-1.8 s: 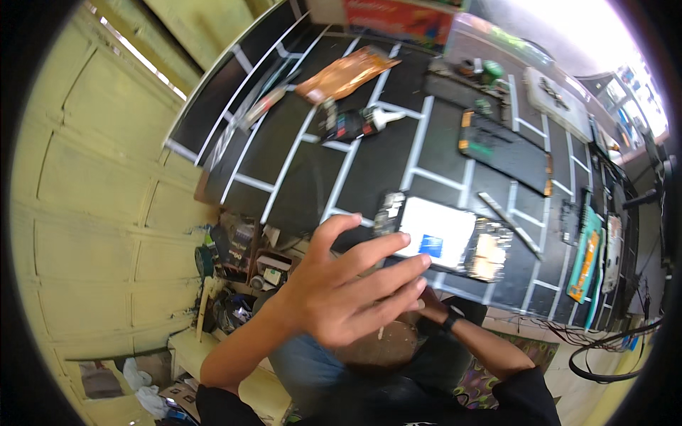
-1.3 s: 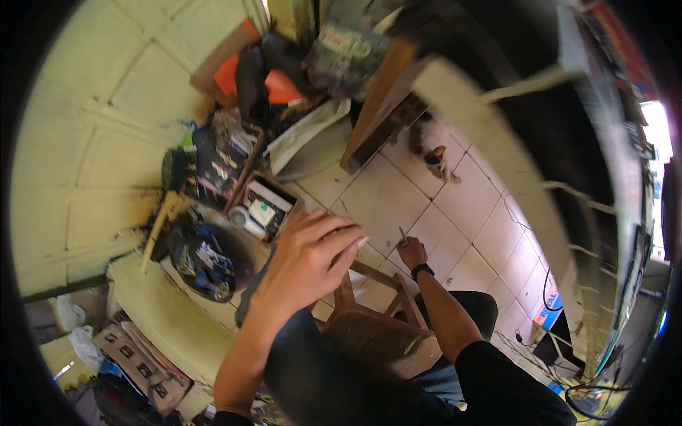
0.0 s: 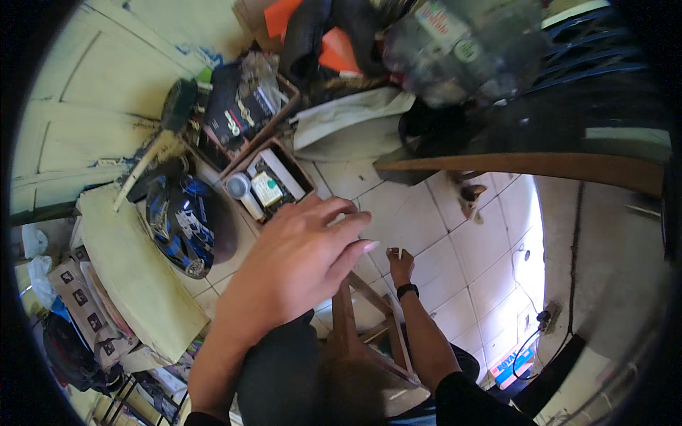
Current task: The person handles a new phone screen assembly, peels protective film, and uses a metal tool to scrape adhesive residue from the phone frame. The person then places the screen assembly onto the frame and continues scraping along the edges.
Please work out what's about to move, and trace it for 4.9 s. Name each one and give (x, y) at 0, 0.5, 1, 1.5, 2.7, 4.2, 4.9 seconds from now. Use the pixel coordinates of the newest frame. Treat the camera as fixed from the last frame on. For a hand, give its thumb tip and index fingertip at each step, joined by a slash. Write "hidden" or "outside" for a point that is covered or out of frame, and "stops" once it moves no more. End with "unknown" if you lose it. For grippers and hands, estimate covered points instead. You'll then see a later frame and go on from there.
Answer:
dark metal tweezers: (400, 253) (474, 360) hidden hidden hidden (584, 416) (584, 416)
left hand: (366, 251)/(360, 230) outside (424, 388)/(416, 372) (435, 336)/(436, 326) unknown
right hand: (388, 249)/(392, 254) (453, 358)/(450, 340) unknown

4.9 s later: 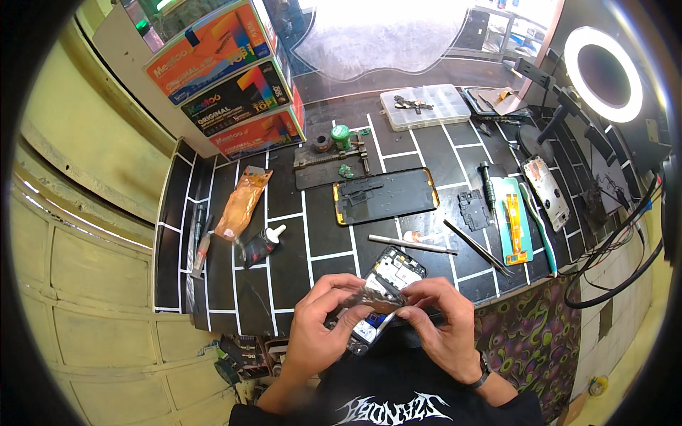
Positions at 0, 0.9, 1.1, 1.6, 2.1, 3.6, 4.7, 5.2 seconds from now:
phone motherboard with copper shield: (376, 299) (362, 292) (365, 287) (376, 299) (380, 322) (383, 326) (387, 330) (388, 328)
small copper foil piece: (412, 236) (412, 236) (412, 236) (412, 236) (413, 235) (373, 257) (367, 273) hidden
left hand: (371, 314)/(362, 290) (349, 304)/(352, 291) (355, 299)/(357, 288) (368, 308)/(364, 297) (372, 324)/(373, 313) (375, 327)/(380, 315) (374, 334)/(387, 319) (375, 329)/(381, 317)
right hand: (402, 309)/(409, 291) (406, 302)/(408, 278) (390, 312)/(393, 296) (394, 304)/(398, 293) (424, 236)/(419, 227) (381, 262)/(378, 253) (387, 278)/(370, 275) (461, 262)/(453, 255)

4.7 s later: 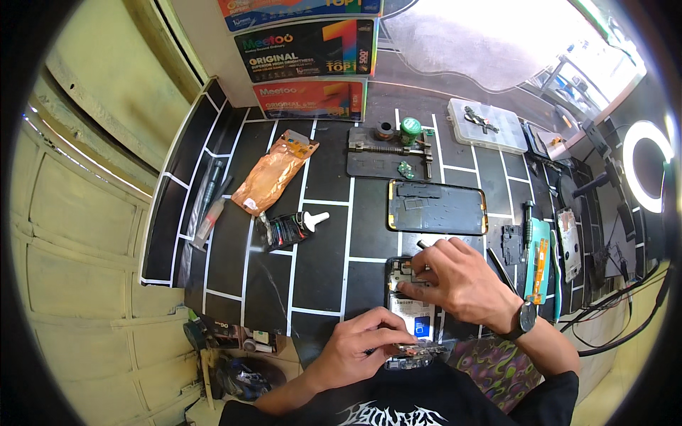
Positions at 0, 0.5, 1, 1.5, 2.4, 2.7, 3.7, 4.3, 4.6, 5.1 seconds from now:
phone motherboard with copper shield: (416, 348) (414, 345) (411, 344) (415, 347) (419, 350) (415, 349) (414, 348) (415, 348) (409, 342) (409, 335)
right hand: (421, 294)/(404, 286) (490, 291)/(485, 283) (485, 289)/(490, 281) (412, 290)/(409, 284) (430, 303)/(406, 281) (436, 300)/(413, 280) (421, 309)/(408, 282) (431, 303)/(398, 282) (430, 292)/(398, 282) (428, 294)/(404, 280)

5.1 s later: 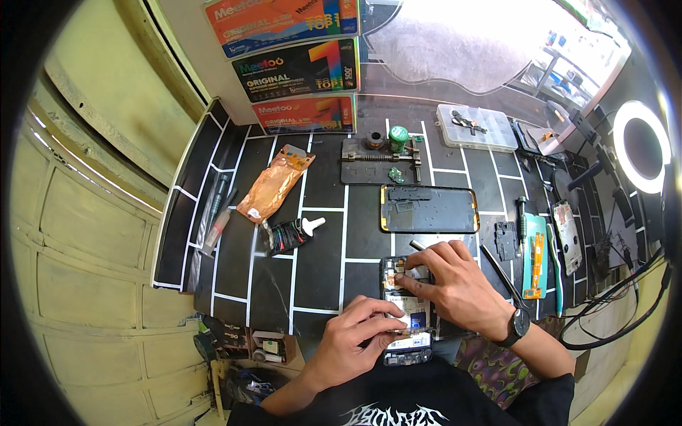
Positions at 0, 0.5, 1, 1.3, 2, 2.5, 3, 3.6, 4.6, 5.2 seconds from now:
phone motherboard with copper shield: (406, 332) (402, 333) (404, 330) (404, 325) (407, 318) (430, 260) (418, 261) stops
left hand: (395, 337)/(404, 325) (397, 344)/(391, 328) (402, 342)/(389, 328) (405, 338)/(387, 323) (405, 329)/(387, 316) (416, 341)/(396, 289) (416, 338)/(403, 286) (420, 330)/(404, 285) (423, 334)/(403, 287) (422, 328)/(400, 279)
right hand: (424, 293)/(401, 280) (428, 296)/(403, 280) (428, 297)/(407, 283) (428, 293)/(404, 279) (422, 323)/(416, 276) (442, 272)/(443, 248) (434, 263)/(425, 244) (432, 262)/(425, 244) (440, 263)/(434, 244) (439, 261)/(431, 241)

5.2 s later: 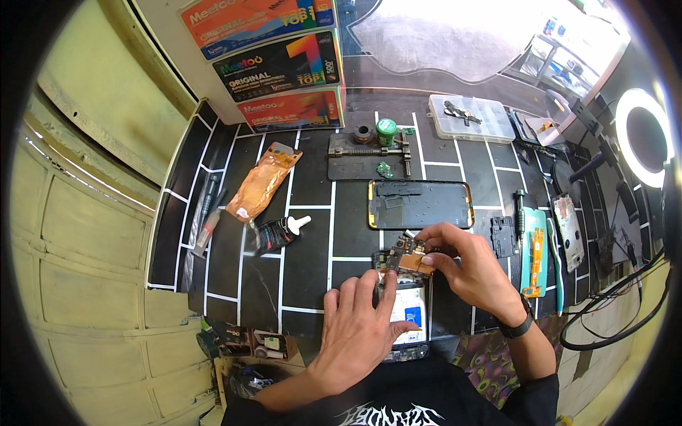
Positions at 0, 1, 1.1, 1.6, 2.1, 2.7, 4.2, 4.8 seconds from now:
left hand: (414, 327)/(391, 277) (400, 340)/(384, 296) stops
right hand: (432, 259)/(423, 238) (414, 264)/(406, 248) (416, 263)/(406, 247) (419, 262)/(404, 244) (415, 262)/(414, 236) (417, 259)/(418, 224) (418, 254)/(419, 213) (417, 254)/(417, 216)

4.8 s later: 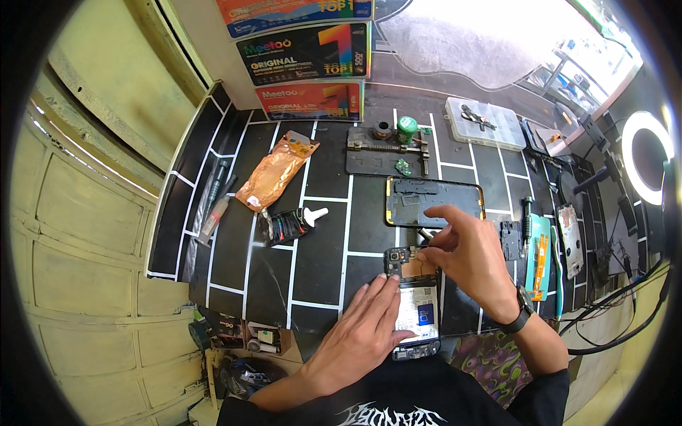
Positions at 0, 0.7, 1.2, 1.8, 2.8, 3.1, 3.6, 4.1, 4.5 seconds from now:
phone motherboard with copper shield: (411, 262) (410, 263) (410, 262) (410, 263) (411, 261) (410, 261) (411, 261) (401, 261) (397, 258)
left hand: (407, 337)/(397, 291) (407, 335)/(395, 290) (406, 323)/(398, 286) (415, 327)/(407, 277) (409, 317)/(408, 273) (401, 327)/(406, 281) (418, 323)/(412, 273) (421, 321)/(408, 269) (420, 317)/(403, 268)
right hand: (428, 253)/(431, 215) (423, 252)/(432, 214) (422, 255)/(434, 222) (458, 279)/(452, 263) (456, 289)/(439, 269) (443, 311)/(442, 292) (434, 290)/(444, 268) (421, 267)/(428, 273) (412, 261)/(422, 257)

